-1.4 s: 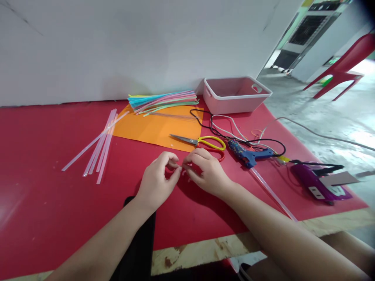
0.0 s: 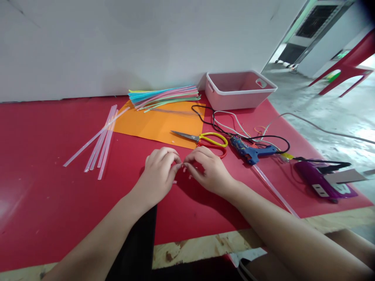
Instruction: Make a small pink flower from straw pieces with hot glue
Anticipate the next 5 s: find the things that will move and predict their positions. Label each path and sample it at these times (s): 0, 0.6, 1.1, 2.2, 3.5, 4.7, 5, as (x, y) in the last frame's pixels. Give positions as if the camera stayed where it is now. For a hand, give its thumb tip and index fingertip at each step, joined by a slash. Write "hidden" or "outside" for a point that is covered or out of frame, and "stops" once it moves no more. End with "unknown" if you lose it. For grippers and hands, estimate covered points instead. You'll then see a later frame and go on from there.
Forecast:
small pink straw piece: hidden hidden hidden (173, 177) (181, 170) (182, 165) (182, 165)
left hand: (180, 163)/(179, 164) (180, 166)/(180, 167) (180, 164)/(178, 166) (173, 176)/(171, 175) (180, 171)/(175, 165) stops
right hand: (187, 164)/(186, 166) (187, 164)/(189, 168) (187, 163)/(188, 166) (187, 166)/(179, 162) (190, 163)/(190, 168) (187, 167)/(183, 168) (186, 167)/(185, 169)

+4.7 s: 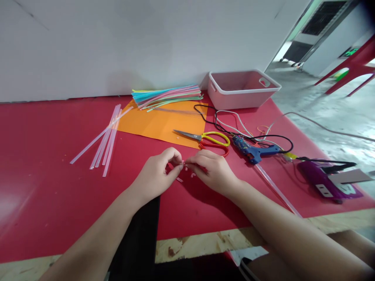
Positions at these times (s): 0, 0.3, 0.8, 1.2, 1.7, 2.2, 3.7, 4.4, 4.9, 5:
small pink straw piece: (184, 163) (184, 163) (184, 162) (184, 161) (188, 155) (189, 155) (185, 160) stops
left hand: (182, 166)/(181, 165) (182, 167)/(178, 166) (180, 165)/(176, 166) (181, 163)/(175, 166) (176, 155)/(172, 155) (179, 158)/(175, 154) (181, 163)/(182, 161) stops
right hand: (189, 165)/(186, 166) (189, 165)/(187, 167) (188, 163)/(186, 165) (188, 162)/(186, 163) (190, 157)/(188, 158) (191, 156)/(188, 156) (189, 162)/(189, 166) (191, 159)/(189, 161) (189, 163)/(188, 167) (189, 161)/(188, 166)

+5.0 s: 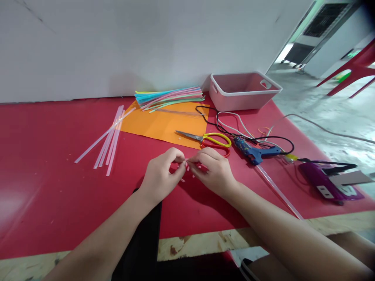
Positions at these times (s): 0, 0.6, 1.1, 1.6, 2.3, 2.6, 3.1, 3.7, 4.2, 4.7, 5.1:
small pink straw piece: (186, 160) (193, 149) hidden hidden hidden hidden hidden hidden hidden hidden hidden
small pink straw piece: hidden (169, 176) (181, 166) (184, 163) (186, 162) (186, 161) (186, 161) (182, 153) (174, 157) hidden hidden
left hand: (182, 163)/(182, 161) (169, 174)/(166, 174) (180, 169)/(182, 172) (187, 166)/(186, 170) (185, 167)/(183, 169) (184, 164)/(181, 169) (184, 163)/(179, 169) (180, 156)/(176, 161) (171, 153)/(169, 156) (175, 175)/(178, 174) (174, 172)/(181, 164)
right hand: (191, 161)/(190, 166) (196, 154)/(189, 151) (189, 167)/(184, 165) (189, 168)/(186, 165) (192, 165)/(188, 164) (191, 164)/(188, 165) (190, 163)/(189, 164) (192, 159)/(190, 160) (182, 176)/(185, 175) (185, 176)/(184, 175) (181, 178)/(184, 173)

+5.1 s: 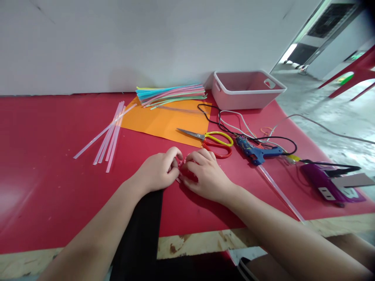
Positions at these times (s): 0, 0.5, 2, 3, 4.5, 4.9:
left hand: (174, 170)/(182, 162) (178, 169)/(181, 167) (184, 164)/(179, 168) (185, 163)/(180, 169) (186, 170)/(184, 165) (186, 165)/(183, 165)
right hand: (181, 176)/(184, 172) (188, 172)/(188, 171) (192, 163)/(190, 164) (191, 163)/(192, 166) (190, 169)/(185, 167) (193, 166)/(191, 167)

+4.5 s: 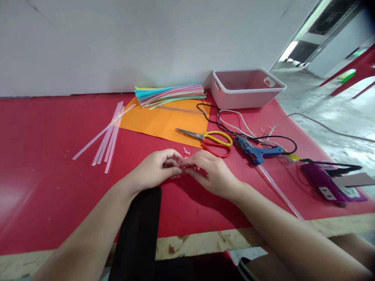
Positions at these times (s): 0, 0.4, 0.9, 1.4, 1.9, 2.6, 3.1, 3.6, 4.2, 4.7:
small pink straw piece: (180, 166) (183, 164) (188, 164) (190, 166) (188, 163) hidden hidden hidden hidden hidden
left hand: (184, 170)/(183, 165) (184, 165)/(181, 165) (188, 167)/(188, 167) (186, 168)/(184, 170) (185, 165)/(183, 169) (178, 168)/(178, 169) (181, 166)/(179, 167) (187, 165)/(184, 168) (184, 166)/(180, 171) (183, 163)/(180, 167)
right hand: (188, 169)/(184, 168) (192, 166)/(190, 168) (192, 166)/(191, 168) (193, 166)/(195, 170) (193, 164)/(193, 168) (196, 160)/(193, 161) (193, 164)/(188, 161) (191, 165)/(189, 167) (191, 165)/(193, 170) (190, 161)/(190, 165)

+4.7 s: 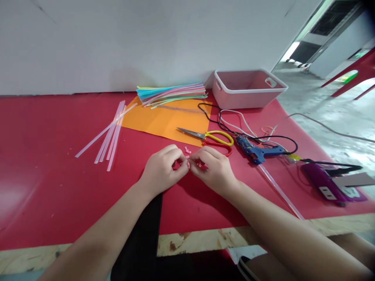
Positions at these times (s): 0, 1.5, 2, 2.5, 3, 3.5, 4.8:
left hand: (184, 162)/(182, 165) (185, 164)/(184, 164) (185, 164)/(185, 163) (186, 159)/(184, 163) (185, 159)/(181, 164) (178, 156)/(175, 161) (173, 145)/(170, 146)
right hand: (192, 160)/(191, 164) (191, 161)/(190, 164) (192, 162)/(192, 164) (194, 157)/(191, 159) (193, 159)/(189, 160) (195, 157)/(192, 159) (185, 166)/(183, 168)

